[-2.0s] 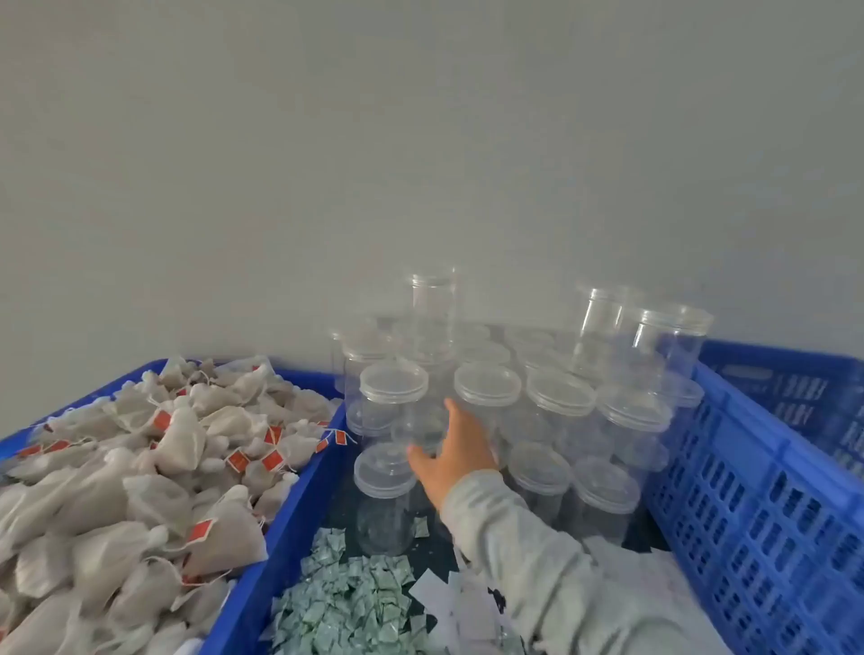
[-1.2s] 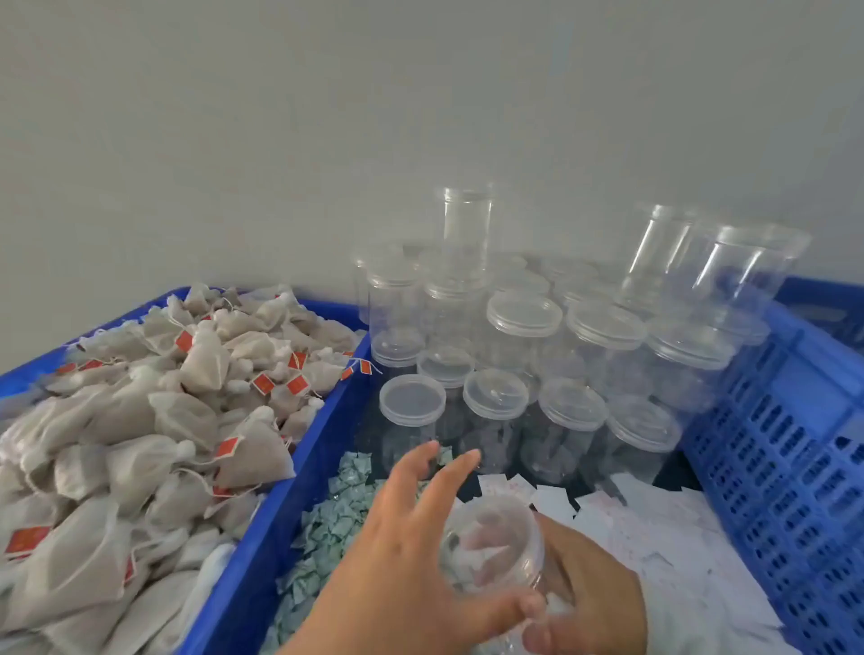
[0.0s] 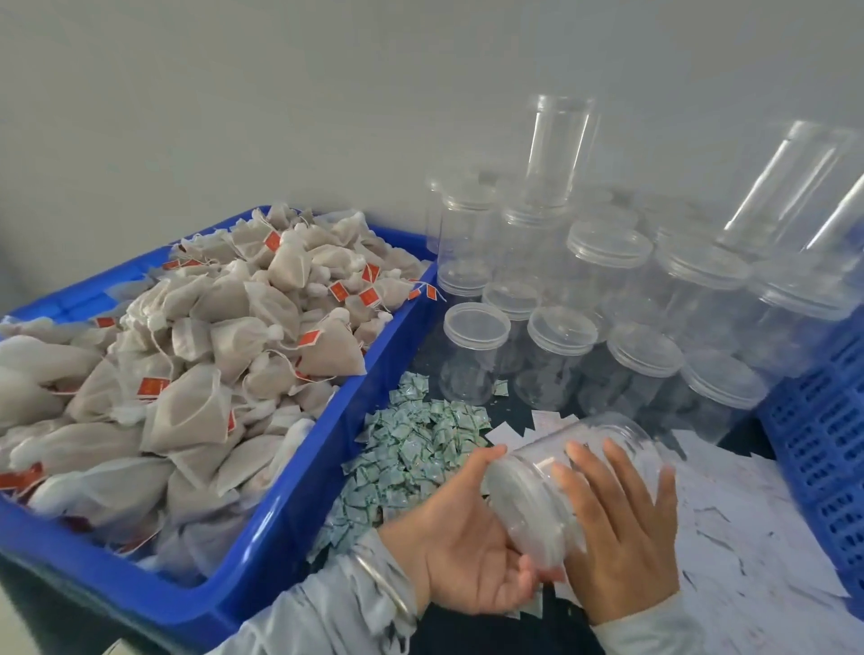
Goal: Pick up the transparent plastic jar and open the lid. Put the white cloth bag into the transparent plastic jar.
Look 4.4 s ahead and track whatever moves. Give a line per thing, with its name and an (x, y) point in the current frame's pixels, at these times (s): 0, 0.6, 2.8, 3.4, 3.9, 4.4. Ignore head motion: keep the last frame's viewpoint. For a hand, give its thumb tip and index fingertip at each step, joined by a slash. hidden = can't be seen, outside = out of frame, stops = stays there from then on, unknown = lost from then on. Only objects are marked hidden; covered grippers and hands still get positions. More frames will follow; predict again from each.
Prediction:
transparent plastic jar: (581, 483) (672, 497) (437, 440) (471, 432) (458, 434) (456, 439)
clear plastic lid: (516, 447) (499, 413) (507, 417) stops
white cloth bag with red tag: hidden hidden (420, 381) (475, 452) (462, 459) (466, 466)
right hand: (557, 499)/(556, 463) (584, 515)/(685, 454) (387, 479)/(452, 392) (421, 475)/(481, 403) (416, 467)/(463, 419) (417, 470)/(462, 410)

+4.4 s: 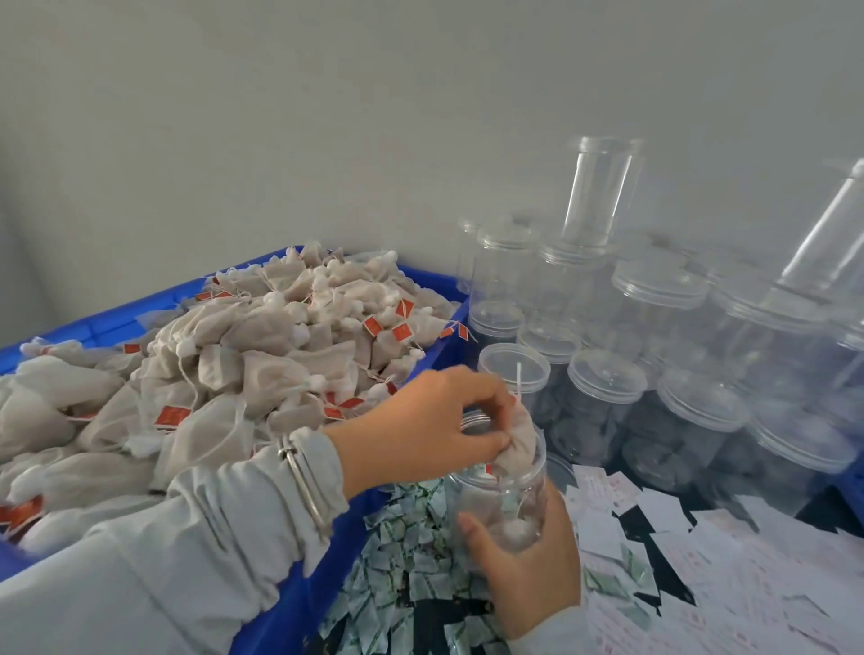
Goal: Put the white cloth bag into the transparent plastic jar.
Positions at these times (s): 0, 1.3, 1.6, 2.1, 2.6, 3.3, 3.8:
transparent plastic jar: (499, 493) (486, 483) (481, 482) (489, 483) (483, 486) (483, 488) (491, 489)
white cloth bag with red tag: (510, 527) (498, 529) (496, 532) (497, 531) (491, 536) (493, 533) hidden
white cloth bag with red tag: (513, 440) (485, 501) (484, 502) (481, 510) (475, 516) (477, 514) hidden
white cloth bag with red tag: hidden (352, 299) (479, 374) (487, 480) (480, 484) (484, 484) (504, 519)
white cloth bag with red tag: hidden hidden hidden hidden hidden (473, 405) (481, 478)
left hand: (509, 435)/(512, 432) (349, 256)/(343, 300) (454, 350)/(476, 356) (375, 324)/(396, 314) (322, 342)/(341, 308) (458, 388)/(495, 360) (453, 424)/(522, 412)
right hand: (453, 528)/(505, 458) (437, 552)/(505, 453) (431, 554)/(513, 460) (443, 553)/(509, 459) (433, 551)/(503, 455) (431, 542)/(500, 454) (437, 541)/(508, 456)

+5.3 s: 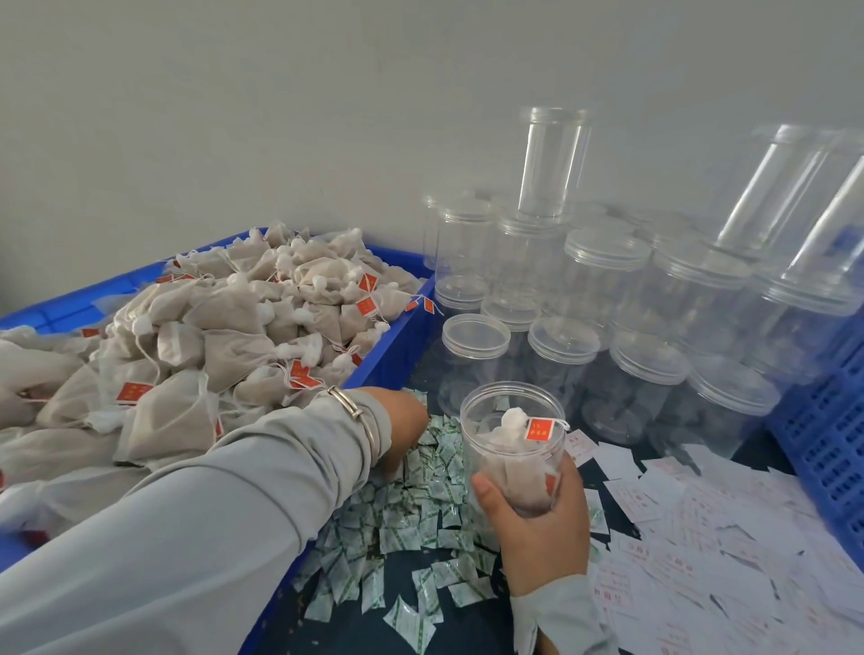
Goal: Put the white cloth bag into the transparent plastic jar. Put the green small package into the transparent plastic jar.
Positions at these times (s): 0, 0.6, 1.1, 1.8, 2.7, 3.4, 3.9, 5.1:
transparent plastic jar: (514, 450) (517, 450) (506, 451) (507, 425) (512, 450) (509, 446) (495, 419) (495, 427)
white cloth bag with red tag: (510, 442) (514, 439) (505, 440) (516, 397) (526, 431) hidden hidden hidden
white card: hidden hidden hidden hidden (655, 444) (520, 430) hidden hidden
left hand: (392, 468)/(397, 444) (451, 371)/(457, 371) (511, 391)/(508, 373) (547, 433)/(530, 369) (551, 472)/(524, 387) (536, 484)/(535, 395) (537, 424)/(510, 369) (551, 444)/(531, 355)
right hand: (464, 488)/(529, 435) (468, 480)/(533, 437) (451, 484)/(519, 434) (599, 479)/(596, 429) (689, 452)/(677, 454) (516, 430)/(513, 461) (615, 388)/(596, 375) (572, 356)/(543, 324)

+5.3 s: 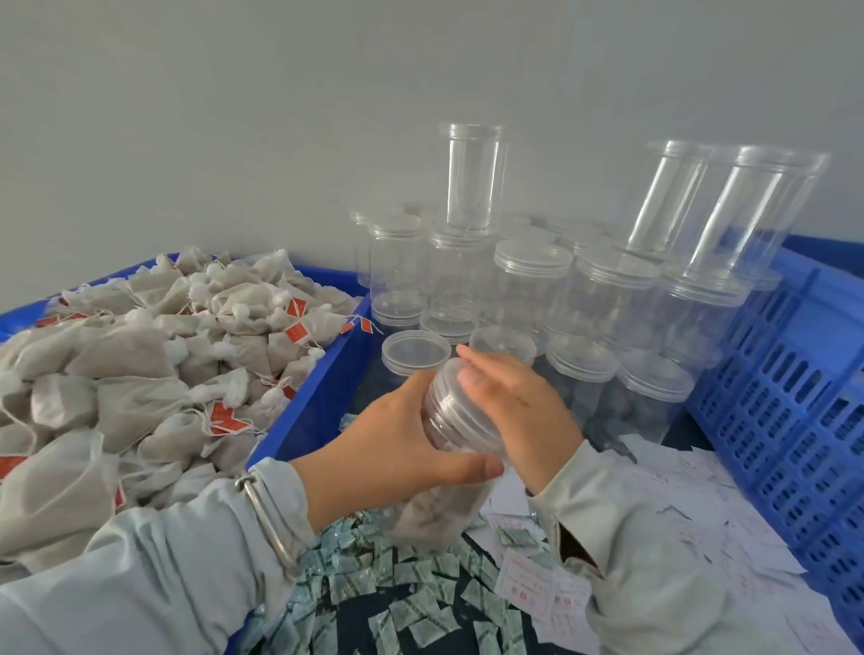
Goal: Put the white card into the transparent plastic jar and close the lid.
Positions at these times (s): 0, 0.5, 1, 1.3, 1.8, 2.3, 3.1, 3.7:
transparent plastic jar: (447, 462) (443, 461) (443, 493) (439, 527) (428, 491) (425, 524) (452, 570) (522, 540)
clear plastic lid: (471, 405) (484, 398) (485, 414) (485, 441) (475, 428) (487, 455) (532, 497) (561, 458)
left hand: (508, 469)/(477, 378) (500, 479)/(487, 395) (483, 490)/(499, 420) (466, 497)/(511, 458) (482, 508)/(482, 429) (474, 529)/(488, 462) (511, 550)/(488, 514) (590, 529)/(560, 472)
right hand: (447, 369)/(447, 337) (453, 392)/(455, 328) (458, 423)/(426, 353) (458, 449)/(419, 368) (443, 433)/(432, 373) (466, 459)/(450, 395) (532, 566)/(503, 399) (756, 487)/(805, 441)

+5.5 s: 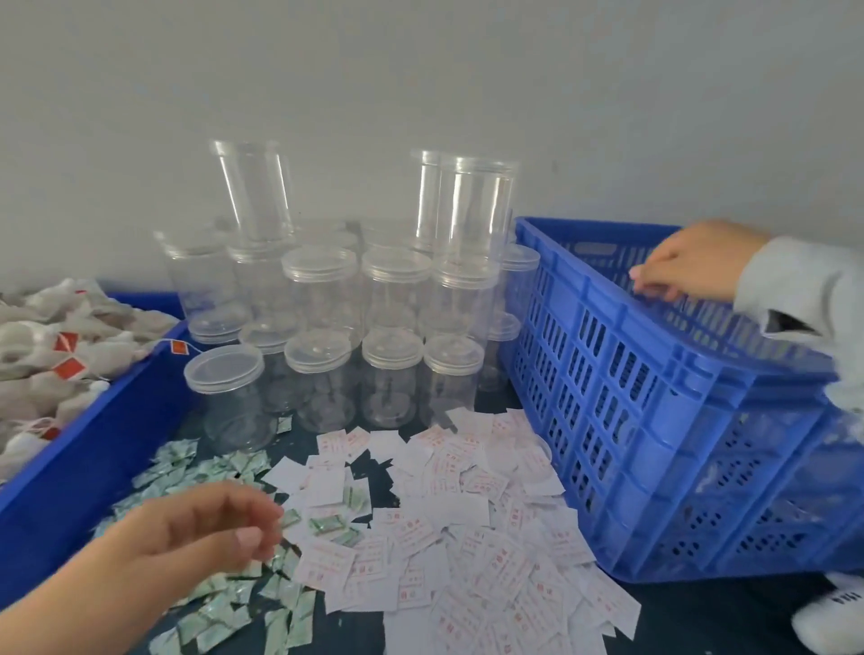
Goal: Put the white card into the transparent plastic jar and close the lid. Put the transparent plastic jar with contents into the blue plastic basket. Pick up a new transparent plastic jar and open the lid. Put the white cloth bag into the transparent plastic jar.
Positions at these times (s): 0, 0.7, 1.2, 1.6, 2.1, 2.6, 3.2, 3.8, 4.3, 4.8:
transparent plastic jar: (475, 212) (468, 185) (197, 447) (229, 488) (292, 458) (354, 443) (163, 442) (152, 492) (167, 484) (173, 491)
clear plastic lid: (479, 165) (472, 138) (130, 403) (158, 457) (155, 487) (194, 459) stops
white cloth bag with red tag: hidden hidden hidden hidden hidden hidden hidden hidden outside (134, 456)
left hand: (236, 592)/(283, 514) (182, 416)/(195, 412) (135, 482)/(162, 341) (205, 462)/(220, 408) (194, 407)/(215, 463) (199, 469)/(212, 450) (165, 448)/(192, 368) (50, 390)/(46, 370) outside (151, 435)/(161, 402)
right hand: (629, 277)/(639, 304) (429, 216)/(502, 194) (172, 535)/(217, 425) (226, 551)/(273, 443) (304, 503)/(341, 427) (316, 498)/(395, 420) (91, 519)/(214, 403) (96, 575)/(202, 456) (111, 560)/(217, 450) (112, 567)/(210, 455)

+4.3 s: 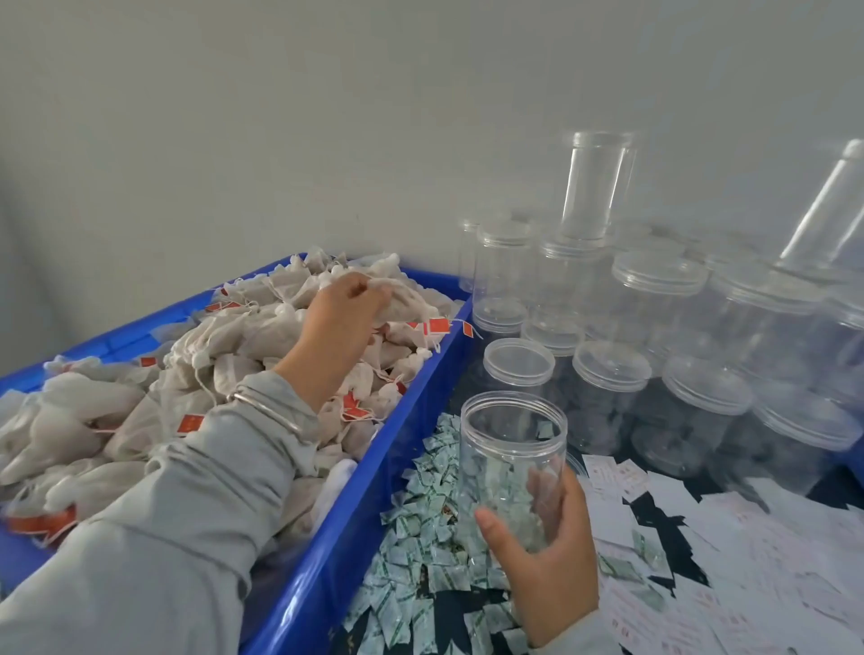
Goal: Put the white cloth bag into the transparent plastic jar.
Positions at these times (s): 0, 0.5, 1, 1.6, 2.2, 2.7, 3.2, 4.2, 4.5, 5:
transparent plastic jar: (512, 473) (505, 478) (506, 477) (501, 476) (492, 482) (493, 477) (497, 477) (502, 476) (496, 478) (494, 476)
white cloth bag with red tag: (393, 297) (501, 439) (518, 498) (516, 499) (511, 503) (512, 508) (515, 509) (517, 504) stops
white cloth bag with red tag: hidden hidden hidden (374, 308) (483, 433) (480, 478) stops
white cloth bag with red tag: hidden hidden hidden hidden hidden hidden (359, 368) (464, 374) (472, 381) (492, 510)
left hand: (377, 288)/(383, 300) (511, 422)/(537, 394) (346, 348)/(367, 335) (383, 294)/(373, 293) (490, 416)/(515, 413) (374, 332)/(388, 330) (344, 352)/(349, 361) (469, 358)/(483, 358) (477, 353)/(495, 349) (437, 335)/(452, 335)
right hand: (472, 532)/(534, 448) (453, 531)/(523, 450) (463, 539)/(535, 444) (463, 536)/(538, 446) (450, 539)/(532, 457) (459, 545)/(534, 452) (463, 541)/(537, 451) (455, 548)/(532, 450) stops

